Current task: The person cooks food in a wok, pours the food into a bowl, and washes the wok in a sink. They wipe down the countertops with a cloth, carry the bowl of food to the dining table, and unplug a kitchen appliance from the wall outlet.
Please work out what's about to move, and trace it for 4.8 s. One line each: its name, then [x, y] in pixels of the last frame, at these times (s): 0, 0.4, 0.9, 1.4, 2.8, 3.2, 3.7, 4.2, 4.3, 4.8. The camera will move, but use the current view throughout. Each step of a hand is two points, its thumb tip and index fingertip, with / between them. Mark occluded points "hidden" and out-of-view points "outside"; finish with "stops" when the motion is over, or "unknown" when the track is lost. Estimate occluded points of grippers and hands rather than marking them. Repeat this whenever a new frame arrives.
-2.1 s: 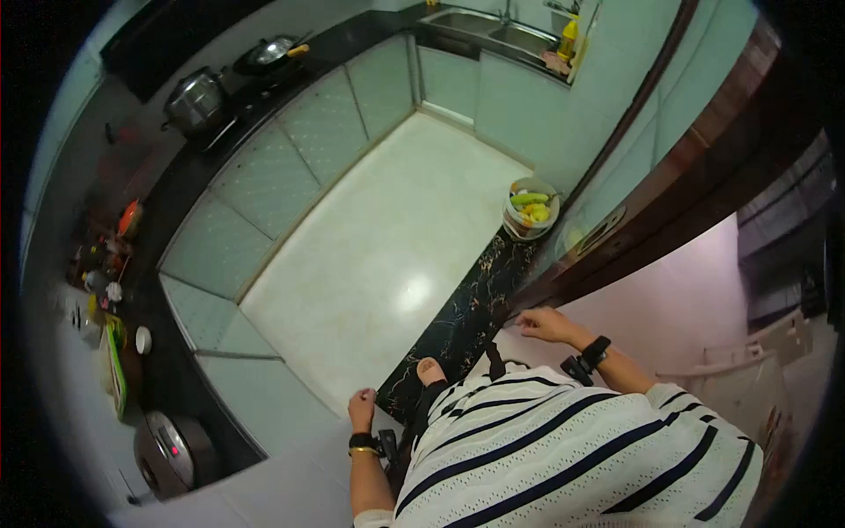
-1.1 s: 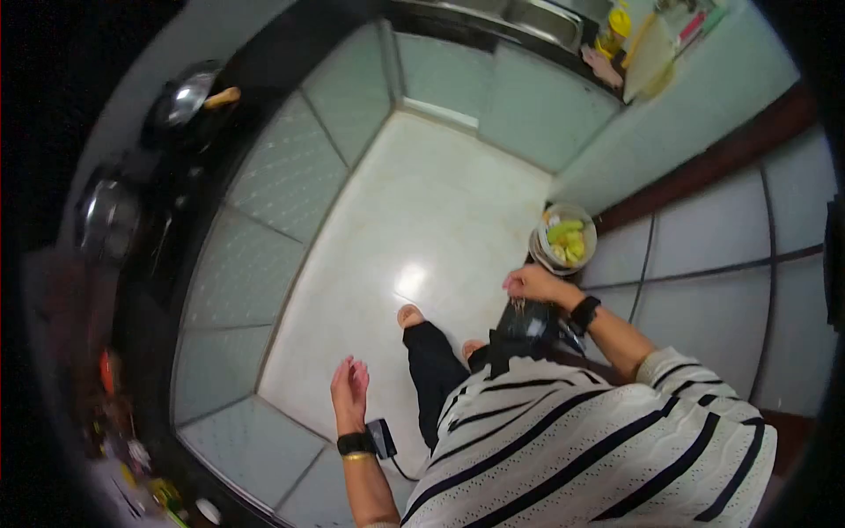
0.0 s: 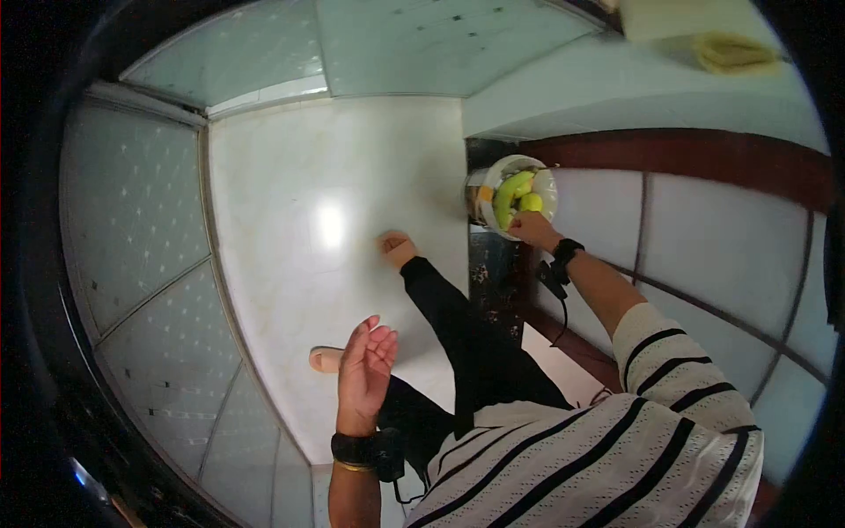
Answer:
small dark food scrap: hidden hidden hidden [247, 324] hidden [254, 325] [335, 255] hidden hidden hidden
left hand: [359, 324]/[371, 318] [308, 354]/[317, 349] [302, 356]/[311, 352] [301, 353]/[308, 346] [308, 350]/[313, 343] [306, 353]/[311, 347] [320, 342]/[324, 336] [325, 322]/[329, 315] [327, 323]/[331, 316] [324, 340]/[330, 332]
right hand: [507, 226]/[512, 224] [320, 237]/[323, 236] [260, 237]/[258, 233] [216, 299]/[216, 297] [256, 317]/[255, 316] [260, 319]/[258, 319] [343, 253]/[343, 248] [444, 195]/[446, 190] [391, 206]/[391, 204] [260, 317]/[261, 314]

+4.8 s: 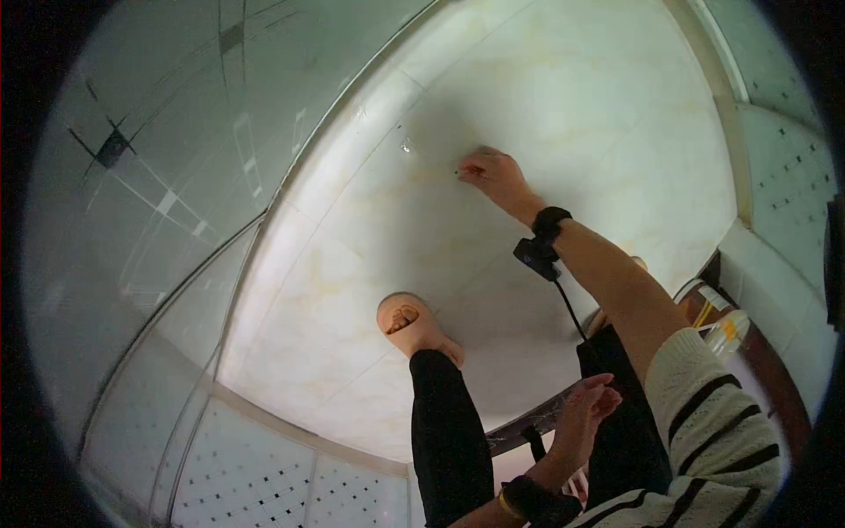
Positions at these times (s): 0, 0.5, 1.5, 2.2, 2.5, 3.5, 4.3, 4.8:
right hand: [463, 171]/[466, 167] [451, 164]/[457, 159] [567, 206]/[570, 206] unknown

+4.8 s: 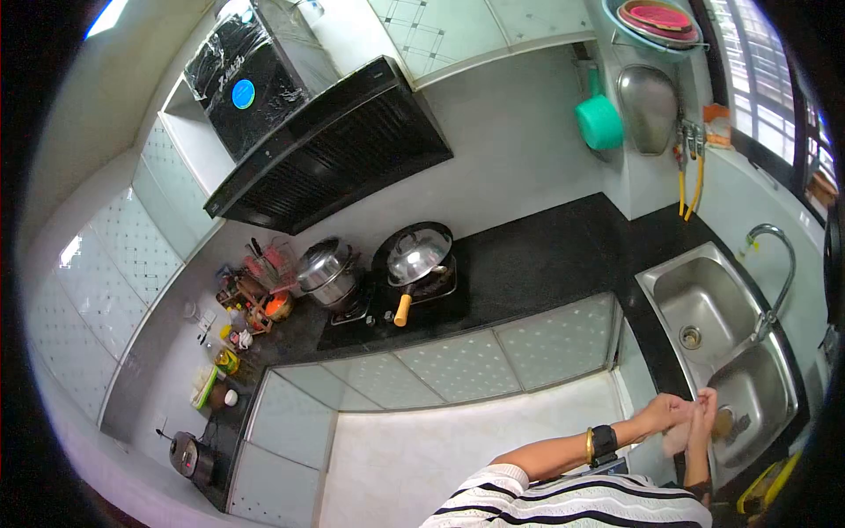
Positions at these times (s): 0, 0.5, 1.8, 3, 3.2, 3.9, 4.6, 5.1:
left hand: [689, 414]/[681, 418] [687, 402]/[688, 416] outside outside outside [134, 411]/[134, 413] [153, 418]/[154, 426] [154, 418]/[154, 425]
right hand: [695, 405]/[697, 394] [684, 446]/[703, 415] [487, 474]/[491, 469] [205, 482]/[209, 480] [174, 458]/[181, 458] [152, 399]/[154, 398] [151, 417]/[155, 415] [151, 416]/[155, 415]

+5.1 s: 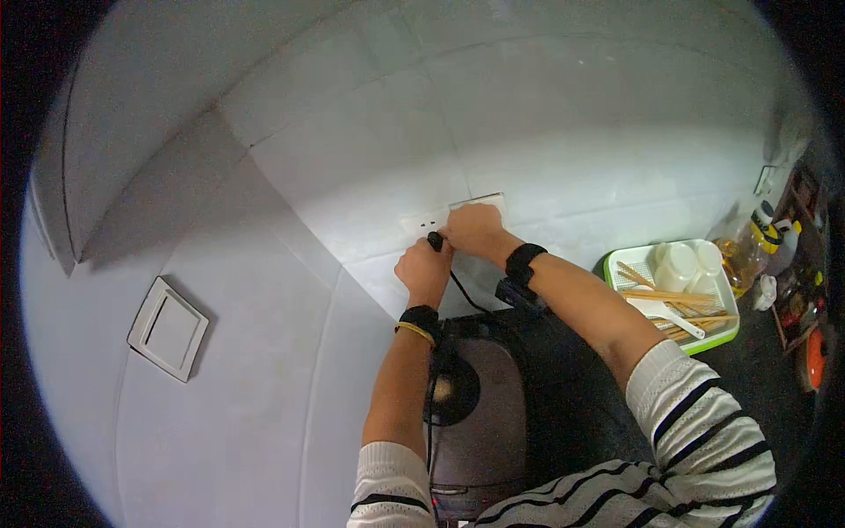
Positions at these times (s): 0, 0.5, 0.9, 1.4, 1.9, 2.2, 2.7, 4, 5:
left hand: [449, 237]/[430, 251] [450, 240]/[429, 251] [410, 260]/[393, 261] [419, 237]/[408, 246] stops
right hand: [442, 228]/[462, 228] [450, 231]/[461, 228] [442, 241]/[462, 236] [417, 252]/[449, 246] [424, 251]/[451, 247] [431, 259]/[446, 268] [434, 253]/[446, 264] [423, 244]/[429, 232] [425, 248]/[432, 231]

